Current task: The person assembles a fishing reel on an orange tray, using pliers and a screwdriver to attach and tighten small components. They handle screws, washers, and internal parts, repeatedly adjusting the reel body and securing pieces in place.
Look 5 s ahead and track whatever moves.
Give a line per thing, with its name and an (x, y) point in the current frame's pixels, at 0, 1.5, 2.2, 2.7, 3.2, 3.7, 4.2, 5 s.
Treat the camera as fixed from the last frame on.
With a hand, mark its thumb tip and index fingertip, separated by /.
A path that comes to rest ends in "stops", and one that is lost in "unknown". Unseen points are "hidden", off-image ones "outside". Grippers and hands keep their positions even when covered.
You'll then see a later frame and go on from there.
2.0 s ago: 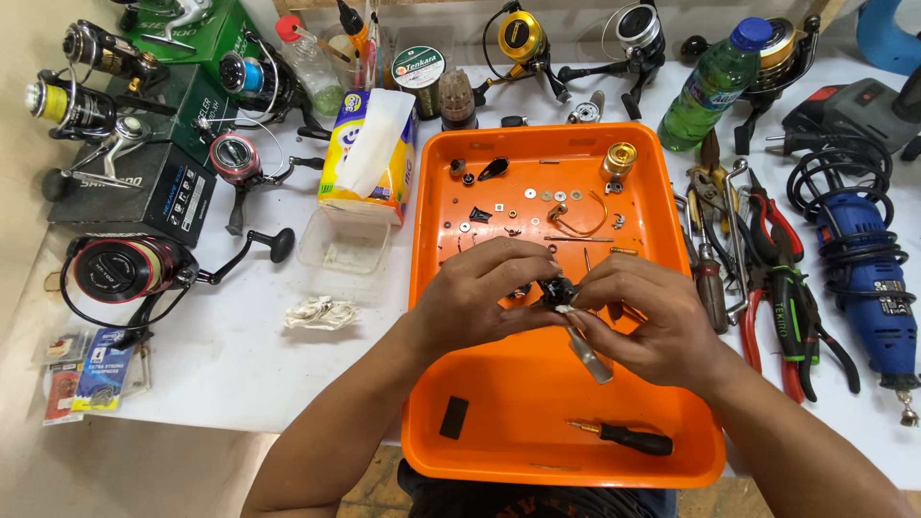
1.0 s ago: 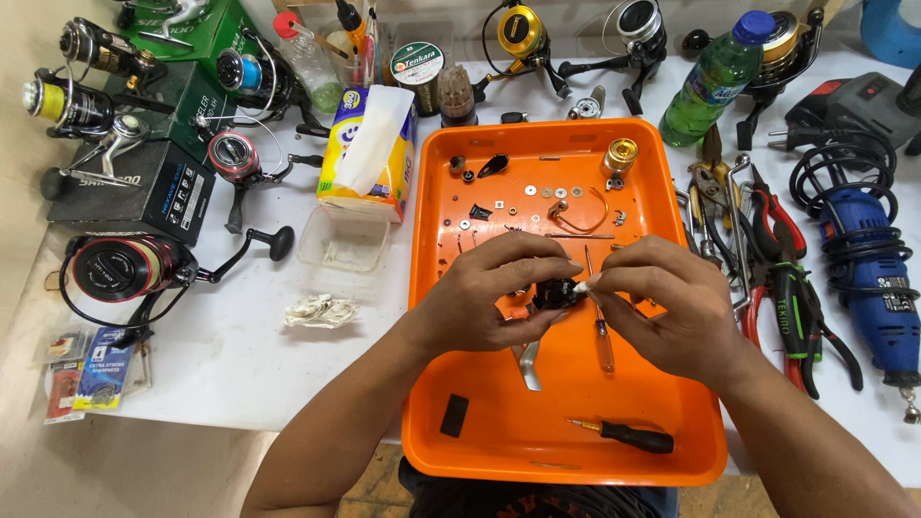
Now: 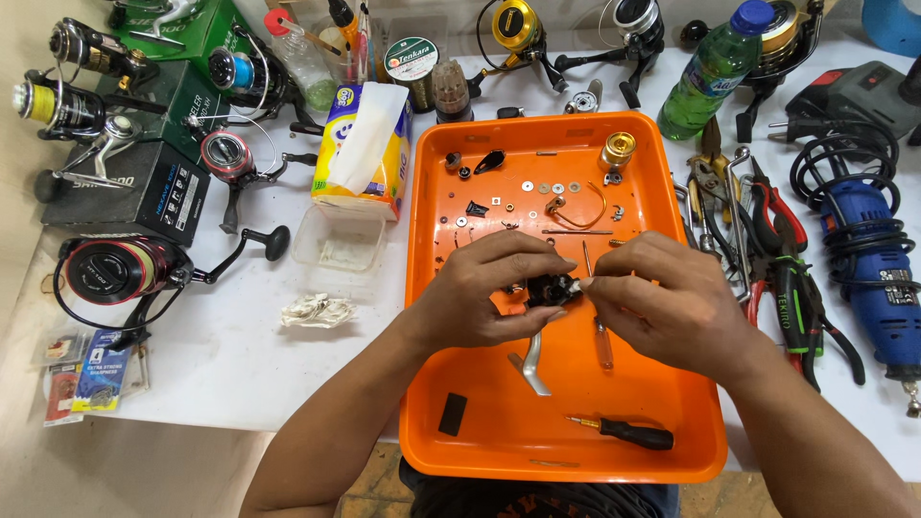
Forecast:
silver and black reel body: (548, 296) (552, 293) (525, 249) (556, 281) (560, 301) (552, 247) (551, 254) (526, 248)
small white tissue wad: (577, 286) (561, 305) (617, 253) (650, 207) (634, 217) (607, 242) (583, 257) (549, 344)
left hand: (563, 308)/(571, 266) (560, 307)/(561, 257) (534, 252)/(503, 229) (529, 254)/(558, 251) (526, 296)/(555, 263) (531, 281)/(529, 192) (520, 239)/(529, 207) (500, 220)/(508, 202)
right hand: (590, 279)/(591, 291) (566, 301)/(569, 303) (634, 259)/(625, 252) (661, 212)/(650, 201) (647, 224)/(643, 216) (624, 244)/(622, 240) (596, 261)/(595, 254) (554, 337)/(552, 317)

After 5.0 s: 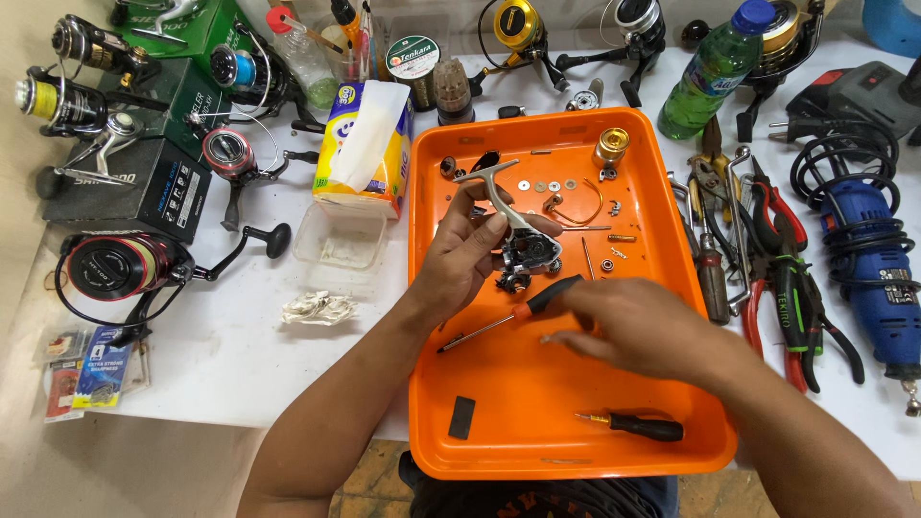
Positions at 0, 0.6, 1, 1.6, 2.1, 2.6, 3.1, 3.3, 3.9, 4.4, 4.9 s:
silver and black reel body: (528, 246) (531, 249) (539, 253) (548, 259) (547, 258) (546, 257) (534, 250) (524, 243) (487, 213) (499, 225) (525, 249)
thin metal tweezers: hidden (616, 288) (623, 247) (595, 291) (594, 290) (599, 289) (600, 264) (607, 251) (633, 277) (598, 304) (598, 302)
left hand: (502, 218)/(510, 200) (502, 223)/(501, 217) (515, 235)/(509, 230) (524, 250)/(523, 227) (521, 249)/(520, 225) (518, 243)/(518, 222) (508, 235)/(513, 199) (497, 221)/(500, 189) (466, 193)/(462, 175) (475, 203)/(472, 178) (511, 228)/(514, 205)
right hand: (555, 334)/(553, 315) (626, 300)/(647, 299) (628, 263)/(638, 248) (577, 296)/(576, 284) (577, 292)/(576, 279) (585, 292)/(581, 279) (616, 273)/(614, 261) (621, 263)/(624, 253) (629, 281)/(630, 273) (611, 308)/(609, 296) (583, 342)/(580, 323)

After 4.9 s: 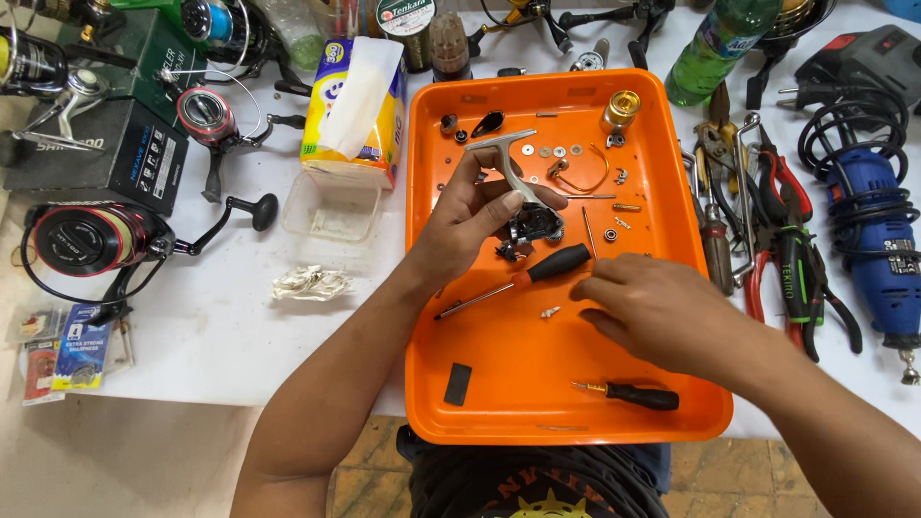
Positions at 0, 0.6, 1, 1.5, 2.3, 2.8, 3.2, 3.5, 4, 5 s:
silver and black reel body: (532, 219) (531, 230) (542, 235) (545, 226) (537, 211) (538, 219) (547, 233) stops
small white tissue wad: (550, 312) (562, 282) (573, 242) (571, 237) (554, 237) (574, 208) (573, 220) (561, 223) stops
thin metal tweezers: (601, 273) (606, 265) (611, 256) stops
left hand: (518, 195)/(520, 172) (511, 207)/(520, 173) (521, 224)/(553, 209) (514, 231)/(524, 225) (508, 207)/(510, 190) (505, 207)/(498, 180) (515, 211)/(511, 191) (525, 221)/(525, 189) (530, 227)/(530, 207) (528, 220)/(528, 174)
right hand: (587, 315)/(584, 296) (578, 289)/(573, 280) (591, 243)/(593, 237) (579, 246)/(589, 248) (565, 250)/(571, 252) (590, 218)/(596, 220) (587, 226)/(580, 216) (571, 226)/(577, 225) stops

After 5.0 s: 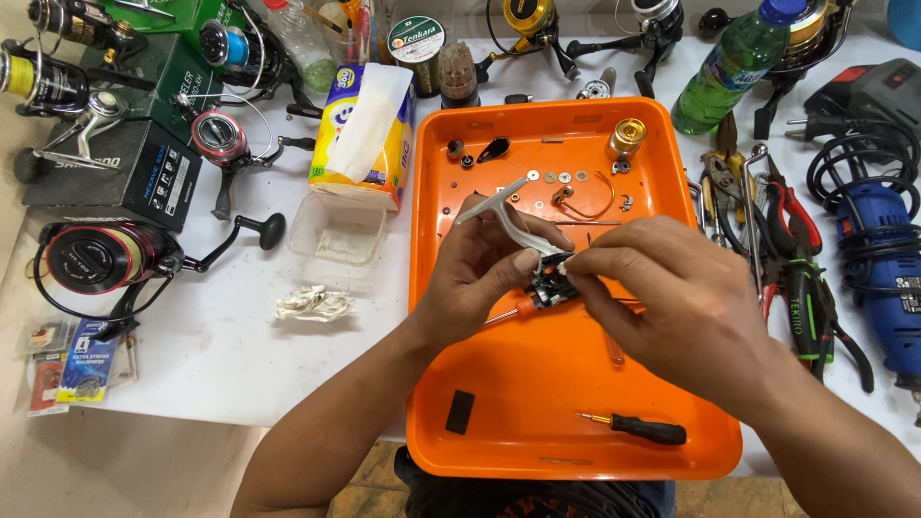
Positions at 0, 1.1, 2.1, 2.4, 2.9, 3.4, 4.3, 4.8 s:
small white tissue wad: (563, 266) hidden (590, 253) (619, 230) (610, 238) (584, 269) (558, 282) (562, 278)
left hand: (530, 258)/(531, 211) (541, 264)/(553, 242) (526, 250)/(528, 190) (518, 246)/(512, 223) (524, 257)/(528, 222) (525, 252)/(518, 230) (531, 253)/(516, 232) (529, 256)/(509, 235)
right hand: (570, 267)/(578, 264) (561, 272)/(563, 272) (600, 249)/(608, 249) (628, 227)/(617, 214) (628, 240)/(604, 223) (598, 271)/(598, 263) (568, 282)/(564, 279) (570, 271)/(574, 279)

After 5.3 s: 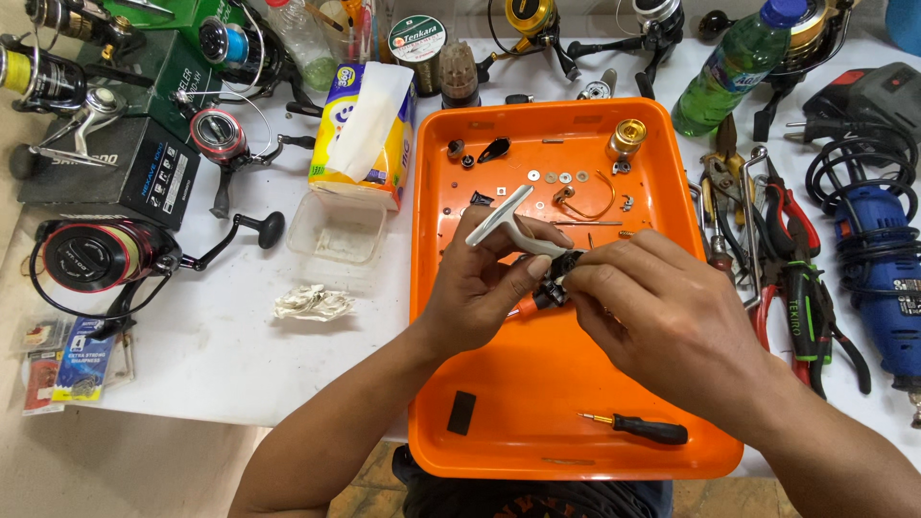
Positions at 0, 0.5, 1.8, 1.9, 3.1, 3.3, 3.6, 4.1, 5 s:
left hand: (538, 265)/(524, 244) (541, 263)/(523, 239) (538, 261)/(526, 233) (540, 262)/(530, 234) (518, 239)/(506, 223) (521, 245)/(511, 224) (518, 244)/(509, 220) (533, 265)/(521, 244) (545, 279)/(539, 243)
right hand: (570, 279)/(575, 284) (576, 282)/(579, 283) (574, 282)/(573, 275) (570, 287)/(567, 280) (603, 261)/(607, 260) (594, 258)/(601, 261) (606, 265)/(610, 260) (624, 267)/(619, 257) (588, 284)/(577, 281)

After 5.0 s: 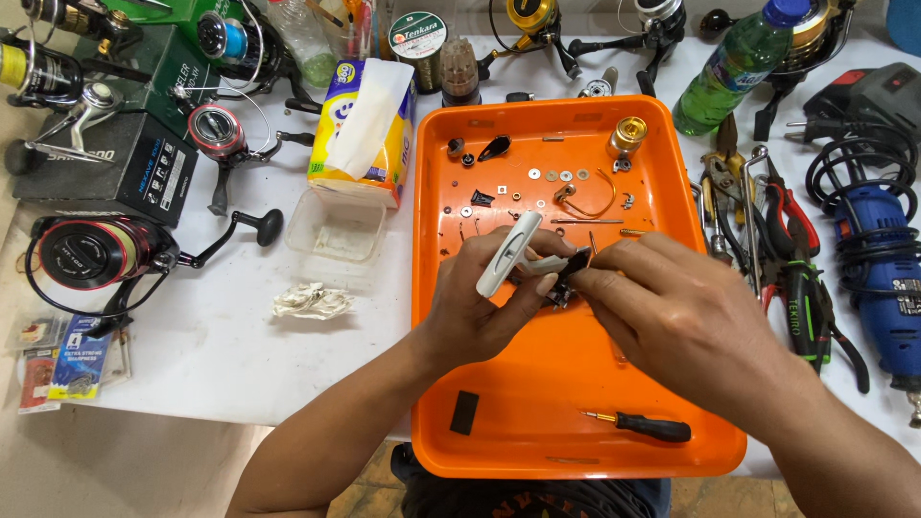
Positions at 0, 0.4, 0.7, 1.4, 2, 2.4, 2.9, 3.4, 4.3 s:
small white tissue wad: hidden hidden hidden hidden hidden (598, 248) (593, 237) (598, 245) (572, 261)
left hand: (546, 278)/(540, 242) (545, 274)/(529, 242) (544, 270)/(528, 249) (547, 274)/(530, 248) (545, 272)/(526, 248) (532, 251)/(516, 232) (529, 257)/(514, 233) (523, 252)/(513, 220) (533, 247)/(525, 220)
right hand: (589, 283)/(577, 280) (602, 276)/(586, 283) (589, 279)/(578, 280) (599, 271)/(580, 276) (601, 269)/(582, 282) (618, 251)/(613, 250) (608, 238)/(591, 232) (610, 246)/(598, 239) (595, 272)/(581, 261)

